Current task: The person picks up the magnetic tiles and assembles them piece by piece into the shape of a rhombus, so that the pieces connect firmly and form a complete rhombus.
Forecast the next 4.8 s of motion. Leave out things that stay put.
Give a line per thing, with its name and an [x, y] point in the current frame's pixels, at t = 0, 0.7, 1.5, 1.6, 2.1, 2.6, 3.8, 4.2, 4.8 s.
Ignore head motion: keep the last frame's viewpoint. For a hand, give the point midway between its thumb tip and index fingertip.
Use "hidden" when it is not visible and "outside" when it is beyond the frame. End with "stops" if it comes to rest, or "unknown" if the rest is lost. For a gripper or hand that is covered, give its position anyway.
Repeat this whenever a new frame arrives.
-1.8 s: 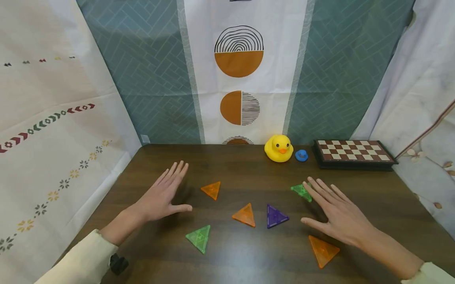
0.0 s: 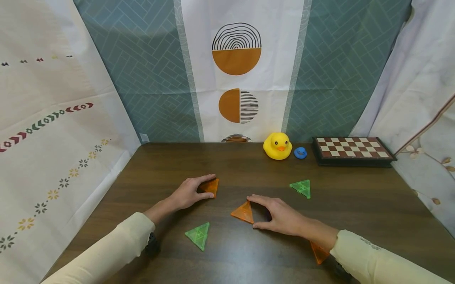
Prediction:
orange triangular magnetic tile: [211, 188] [211, 186] [211, 186] [212, 186] [212, 187] [212, 189] [216, 188] [223, 189] [233, 193]
left hand: [212, 185] [212, 185] [213, 186] [213, 186] [210, 185] [208, 186] [211, 185] [219, 186] [229, 189]

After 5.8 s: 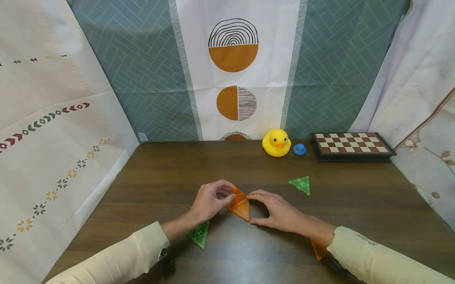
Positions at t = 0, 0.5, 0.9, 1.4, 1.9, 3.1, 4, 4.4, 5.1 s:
left hand: [233, 194] [234, 195] [235, 196] [232, 196] [221, 205] [204, 234] [202, 234] [202, 230] [198, 224]

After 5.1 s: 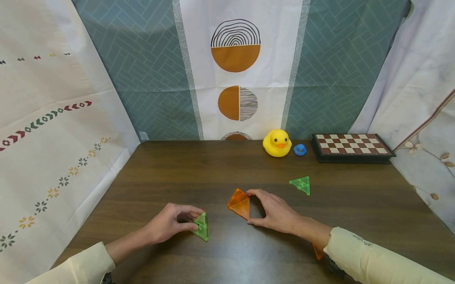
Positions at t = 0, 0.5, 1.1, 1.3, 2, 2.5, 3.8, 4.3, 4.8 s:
green triangular magnetic tile: [201, 226] [203, 228] [210, 221] [216, 220] [229, 217] [234, 216] [238, 213] stops
left hand: [199, 223] [199, 223] [205, 217] [210, 216] [225, 214] [229, 213] [233, 210] [230, 202] [231, 205]

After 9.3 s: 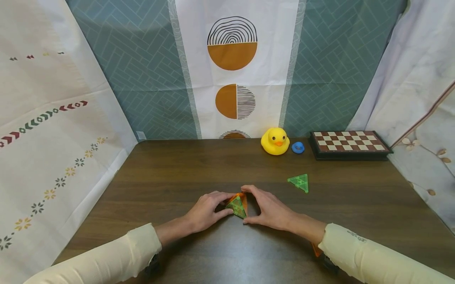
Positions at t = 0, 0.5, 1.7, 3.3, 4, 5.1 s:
green triangular magnetic tile: [301, 182] [301, 182] [300, 182] [299, 181] [298, 181] [282, 192]
left hand: [233, 205] [232, 190] [270, 219] [272, 226] unknown
right hand: [240, 204] [260, 185] [299, 178] [299, 179] [300, 179] [283, 194]

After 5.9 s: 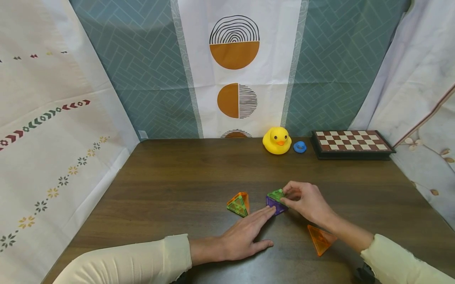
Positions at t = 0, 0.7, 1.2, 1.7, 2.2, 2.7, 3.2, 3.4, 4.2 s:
orange triangular magnetic tile: [321, 239] [321, 239] [321, 239] [321, 239] [321, 239] [319, 234] [317, 233] [317, 231] [317, 225]
right hand: [280, 198] [281, 195] [294, 201] [308, 220] [314, 230] [313, 231] [310, 231] [308, 230] [310, 223]

